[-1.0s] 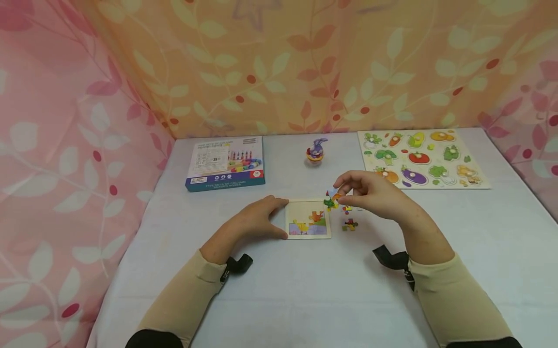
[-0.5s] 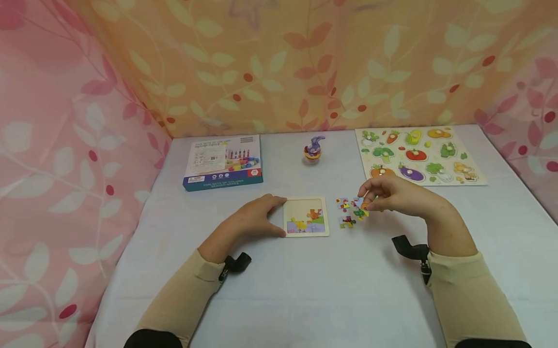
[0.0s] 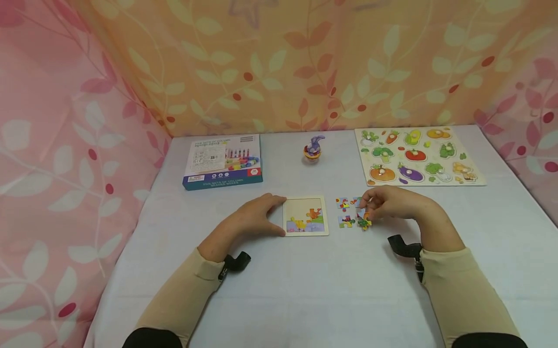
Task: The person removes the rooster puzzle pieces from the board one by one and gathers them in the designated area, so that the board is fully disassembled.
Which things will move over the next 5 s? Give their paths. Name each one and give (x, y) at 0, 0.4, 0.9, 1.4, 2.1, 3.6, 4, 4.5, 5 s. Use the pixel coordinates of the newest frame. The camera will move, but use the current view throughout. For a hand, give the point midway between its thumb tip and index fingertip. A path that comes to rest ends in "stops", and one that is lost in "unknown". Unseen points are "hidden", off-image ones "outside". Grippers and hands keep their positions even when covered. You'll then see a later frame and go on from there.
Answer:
orange rooster-tail puzzle piece: (315, 214) (315, 214) (315, 214) (315, 214) (315, 214) (362, 193) (383, 203) (383, 217) (381, 220)
right hand: (365, 216) (367, 215) (361, 201) (329, 212) (320, 218) (369, 191) (388, 198) (386, 214) (390, 205)

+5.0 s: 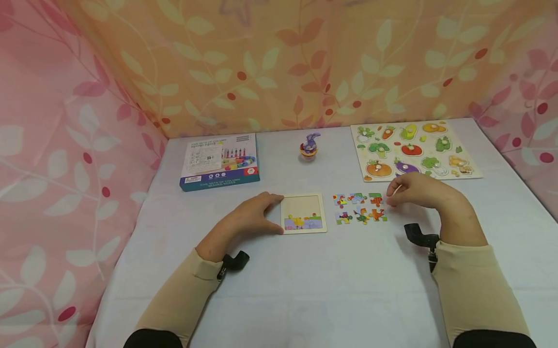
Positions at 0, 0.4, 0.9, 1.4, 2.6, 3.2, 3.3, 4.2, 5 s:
purple and yellow corner puzzle piece: (289, 223) (289, 223) (289, 223) (289, 223) (289, 222) (299, 217) (304, 217) (349, 235) (347, 239)
right hand: (387, 200) (378, 176) (334, 187) (294, 217) (290, 219) (301, 213) (306, 212) (351, 231) (352, 218)

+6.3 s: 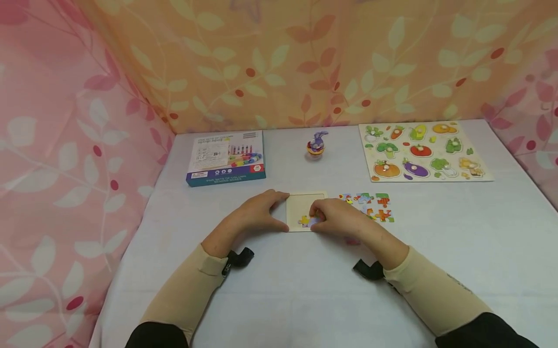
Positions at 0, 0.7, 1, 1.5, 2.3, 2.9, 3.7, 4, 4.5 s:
yellow and purple rooster-feet puzzle piece: (307, 221) (311, 217) (319, 210) (352, 211) (371, 236) stops
right hand: (312, 225) (315, 217) (325, 210) (361, 212) (378, 235) (368, 211) (319, 222) stops

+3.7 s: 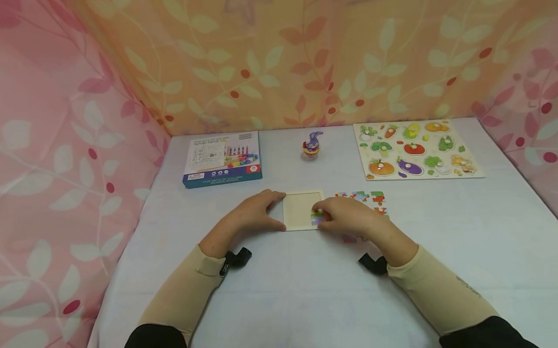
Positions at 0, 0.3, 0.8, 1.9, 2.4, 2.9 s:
green and purple corner puzzle piece: (317, 218) (317, 219) (317, 219) (364, 202) (385, 212) (388, 231)
right hand: (316, 221) (316, 219) (313, 221) (367, 198) (385, 208) (390, 227)

